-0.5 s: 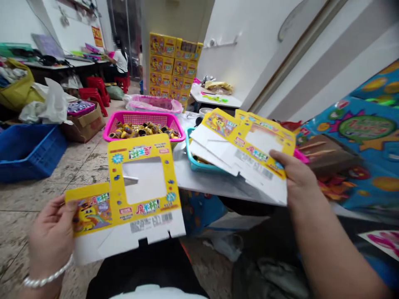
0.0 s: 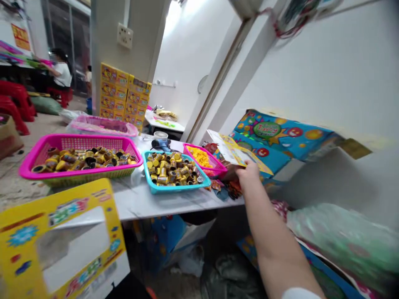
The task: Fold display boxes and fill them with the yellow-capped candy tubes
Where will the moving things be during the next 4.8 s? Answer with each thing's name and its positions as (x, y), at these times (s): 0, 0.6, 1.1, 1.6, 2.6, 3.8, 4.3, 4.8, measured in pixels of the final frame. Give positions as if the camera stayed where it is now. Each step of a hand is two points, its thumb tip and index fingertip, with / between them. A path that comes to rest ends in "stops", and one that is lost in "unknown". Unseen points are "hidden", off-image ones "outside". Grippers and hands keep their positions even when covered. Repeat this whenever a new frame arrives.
yellow display box with window: hidden (119, 258) (121, 250) outside (128, 288) outside outside (114, 264)
stack of flat yellow display boxes: (237, 153) (196, 178) stops
right hand: (245, 146)/(240, 145) (150, 290)/(146, 238) (143, 258)/(145, 251) outside/(100, 268) (119, 253)/(122, 265) (134, 261)/(129, 255) (144, 248)/(131, 254) (137, 226)/(121, 239)

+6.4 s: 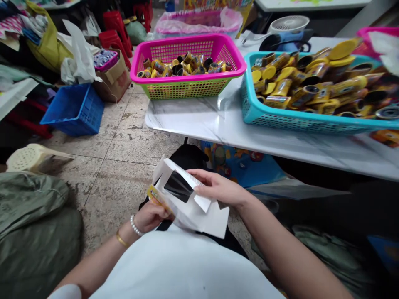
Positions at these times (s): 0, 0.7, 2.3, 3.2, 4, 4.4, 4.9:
yellow display box with window: (186, 199) (178, 196) (181, 195) (182, 195) (180, 193) stops
left hand: (165, 219)/(171, 208) (158, 179)/(164, 164) (174, 196)/(172, 173) (170, 193)/(170, 174) (167, 182)/(171, 171) (170, 188)/(172, 171) (170, 193)/(174, 174)
right hand: (193, 194)/(184, 176) (180, 189)/(169, 174) (192, 204)/(196, 165) unknown

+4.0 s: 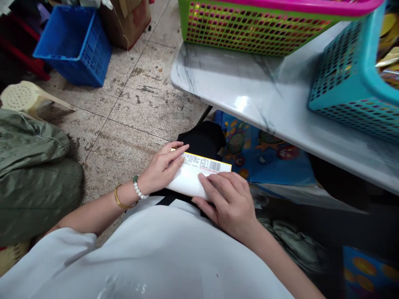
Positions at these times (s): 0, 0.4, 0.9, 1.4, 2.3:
yellow display box with window: (196, 174) (197, 173) (198, 172) (199, 175) (203, 163)
left hand: (183, 158)/(189, 147) (186, 167)/(190, 147) (184, 171)/(192, 151) (184, 165)/(194, 149) (191, 191)/(185, 133)
right hand: (193, 196)/(200, 178) (196, 191)/(201, 179) (196, 194)/(201, 178) (196, 193)/(198, 182) (207, 179)/(247, 143)

